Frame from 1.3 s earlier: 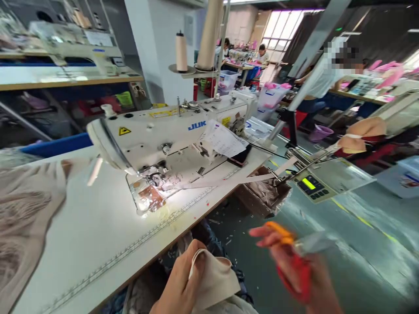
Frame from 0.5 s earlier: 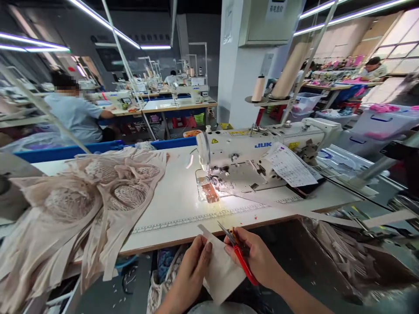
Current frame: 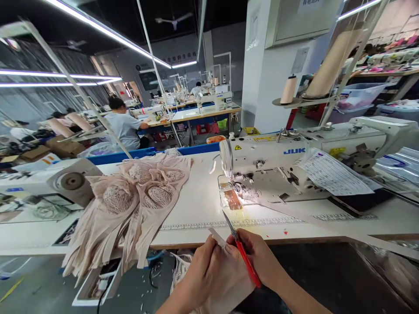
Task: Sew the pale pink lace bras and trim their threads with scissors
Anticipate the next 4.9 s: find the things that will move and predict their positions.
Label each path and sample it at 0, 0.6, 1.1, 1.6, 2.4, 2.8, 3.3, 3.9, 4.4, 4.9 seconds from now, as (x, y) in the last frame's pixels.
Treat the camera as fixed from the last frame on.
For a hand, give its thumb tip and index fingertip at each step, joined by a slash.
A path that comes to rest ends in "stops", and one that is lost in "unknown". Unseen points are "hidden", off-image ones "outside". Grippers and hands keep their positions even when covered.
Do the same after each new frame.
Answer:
red and orange handled scissors: (240, 247) (244, 252) (260, 240) (263, 244) (265, 250) (284, 255) (273, 254) (255, 250) (247, 244) (252, 240)
pale pink lace bra: (226, 279) (232, 279) (242, 270) (248, 277) (246, 274) (252, 272) (239, 262) (232, 261) (224, 267) (219, 259)
left hand: (220, 246)/(230, 240) (230, 249)/(236, 252) (242, 249)/(247, 249) (244, 244)/(248, 241) (242, 244)/(244, 254) (231, 253)/(240, 254) (226, 251)/(236, 244) (221, 246)/(224, 229) (230, 249)/(240, 250) (233, 235)/(234, 244)
right hand: (222, 251)/(232, 250) (229, 251)/(237, 253) (242, 245)/(252, 247) (245, 248)/(253, 250) (247, 246)/(258, 250) (260, 257)/(267, 259) (261, 254)/(265, 254) (264, 260)/(258, 253) (251, 251)/(254, 248) (238, 245)/(251, 243)

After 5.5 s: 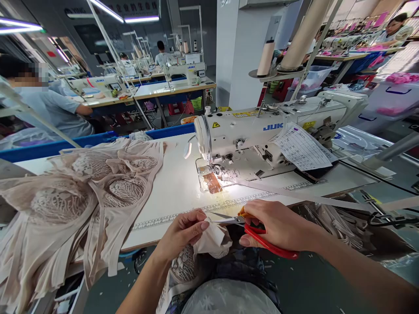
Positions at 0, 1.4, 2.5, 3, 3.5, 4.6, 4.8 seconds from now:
red and orange handled scissors: (250, 226) (247, 162) stops
pale pink lace bra: (200, 251) (115, 184) (180, 178) (174, 187) stops
left hand: (210, 222)/(204, 230) (108, 88)/(112, 98) (192, 193)/(193, 194) (170, 186)/(172, 187) stops
right hand: (238, 240)/(254, 227) (244, 161)/(251, 161) (212, 210)/(206, 207) (246, 177)/(245, 181) (238, 178)/(236, 182) (236, 172)/(234, 176) (242, 175)/(240, 180)

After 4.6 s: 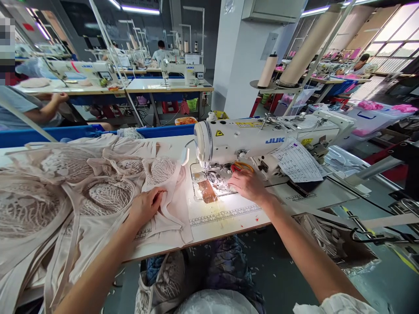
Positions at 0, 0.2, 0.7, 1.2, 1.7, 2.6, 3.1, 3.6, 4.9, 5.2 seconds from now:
pale pink lace bra: (166, 194) (166, 195) (167, 190) (171, 190) (160, 186) (162, 187) (160, 187) (160, 187) (168, 191) (177, 197)
left hand: (161, 194)/(163, 193) (161, 194)/(163, 193) (164, 225)/(166, 218) (163, 231)/(167, 229) (92, 216)/(109, 203) (141, 230)/(152, 225) (141, 235)/(149, 229) (140, 237)/(148, 232) (154, 201)/(153, 191) (151, 190)/(154, 185)
right hand: (233, 182)/(230, 186) (238, 185)/(236, 190) (229, 215)/(224, 216) (185, 243)/(177, 239) (189, 223)/(184, 221) (178, 230)/(169, 226) (175, 231)/(167, 228) (180, 227)/(167, 226) (175, 200)/(177, 196) (175, 193)/(176, 193)

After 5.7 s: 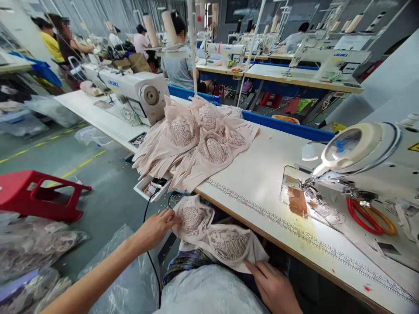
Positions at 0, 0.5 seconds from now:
left hand: (166, 227)/(181, 223) outside
right hand: (259, 273)/(243, 263) (251, 278)/(246, 272)

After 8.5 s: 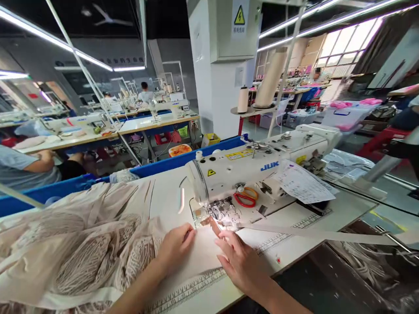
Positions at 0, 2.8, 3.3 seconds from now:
pale pink lace bra: (128, 260) (150, 215) (132, 251)
left hand: (193, 230)/(192, 238) (201, 242)/(214, 232) (202, 243)/(207, 224)
right hand: (224, 252)/(216, 245) (225, 250)/(220, 247) (226, 243)/(215, 245)

